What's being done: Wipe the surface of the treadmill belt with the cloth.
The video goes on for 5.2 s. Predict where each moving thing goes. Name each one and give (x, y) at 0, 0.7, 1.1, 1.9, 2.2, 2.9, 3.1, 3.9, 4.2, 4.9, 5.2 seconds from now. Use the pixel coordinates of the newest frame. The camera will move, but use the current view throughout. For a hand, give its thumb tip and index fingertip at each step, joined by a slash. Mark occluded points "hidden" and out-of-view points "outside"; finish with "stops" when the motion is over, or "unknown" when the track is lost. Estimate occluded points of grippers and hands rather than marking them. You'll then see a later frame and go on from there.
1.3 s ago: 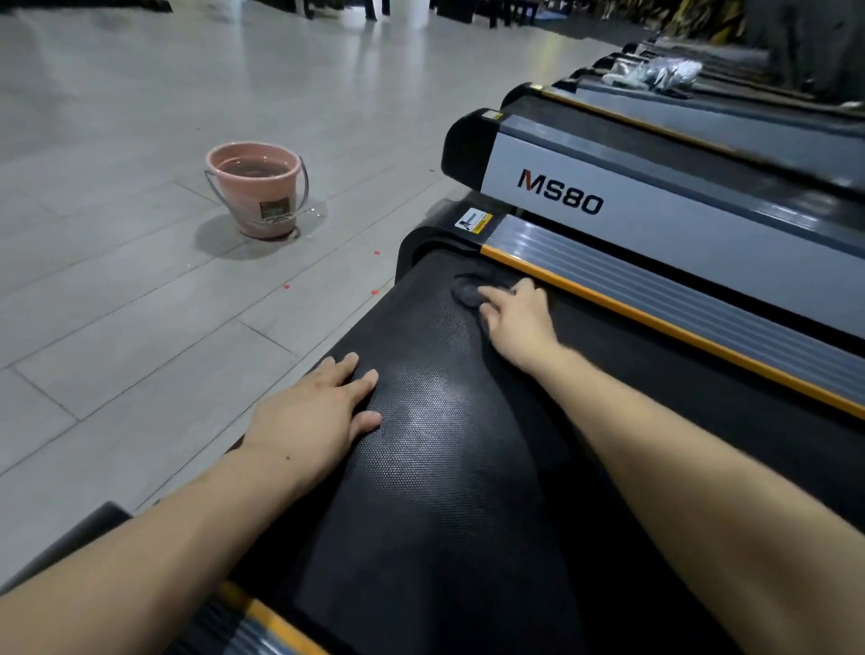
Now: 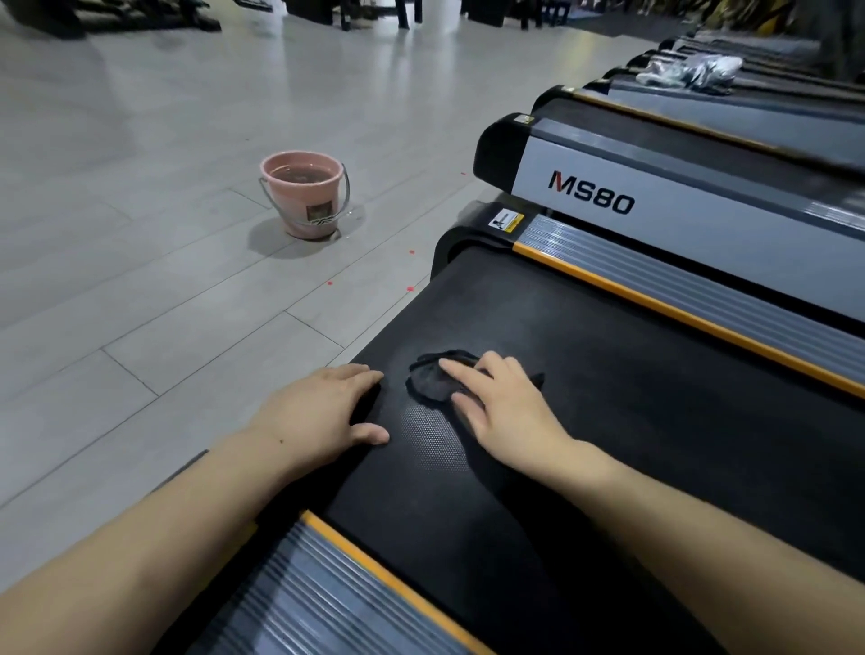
dark gray cleaning cloth: (446, 378) (445, 295) (374, 362) (369, 353) (322, 436) (311, 456) (398, 532) (492, 417) (473, 511) (464, 561) (456, 565)
left hand: (394, 426)/(386, 363) (353, 408)/(351, 364) (333, 413)/(331, 370) (262, 427)/(269, 408) (235, 439)/(241, 437) (267, 453)/(269, 441) (298, 443)/(304, 423) (393, 492)/(388, 465) (392, 489)/(382, 475) (402, 500)/(390, 489) (391, 493)/(387, 480)
right hand: (458, 393)/(448, 359) (449, 303)/(457, 292) (391, 370)/(386, 345) (383, 366)/(378, 343) (342, 433)/(324, 410) (332, 454)/(310, 435) (424, 557)/(394, 529) (512, 429)/(501, 403) (500, 533)/(482, 495) (494, 568)/(471, 533) (484, 574)/(458, 542)

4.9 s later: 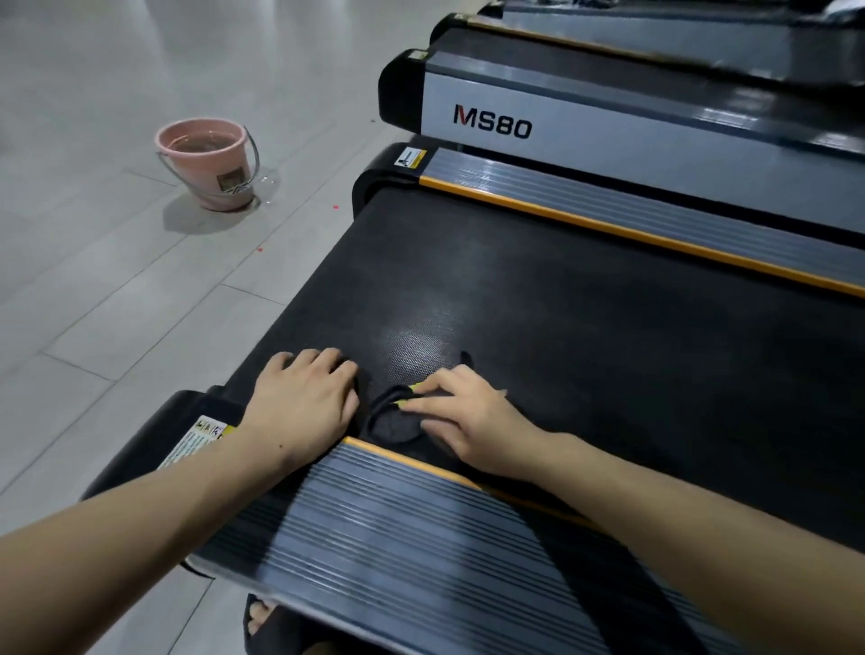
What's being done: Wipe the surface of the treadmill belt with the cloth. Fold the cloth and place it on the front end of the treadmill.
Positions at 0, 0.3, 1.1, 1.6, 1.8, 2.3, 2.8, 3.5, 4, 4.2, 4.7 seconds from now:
dark gray cleaning cloth: (403, 417) (397, 421) (492, 328) (590, 424) (786, 488) outside outside (737, 601) (658, 643) outside (462, 650)
left hand: (348, 387)/(340, 387) (339, 386)/(336, 382) (422, 384)/(422, 364) (510, 482)/(491, 468) (727, 507)/(637, 477) (815, 598)/(768, 561) (786, 566)/(681, 540) (647, 520)/(667, 507) (616, 557)/(656, 499) (450, 553)/(468, 554) (336, 509)/(373, 491)
right hand: (424, 416)/(405, 399) (418, 422)/(396, 406) (504, 346)/(497, 323) (618, 430)/(598, 413) (820, 513)/(804, 463) outside (768, 560)/(752, 532) (839, 554)/(844, 489) (726, 601)/(758, 593) (701, 654)/(739, 626) (579, 585)/(593, 563)

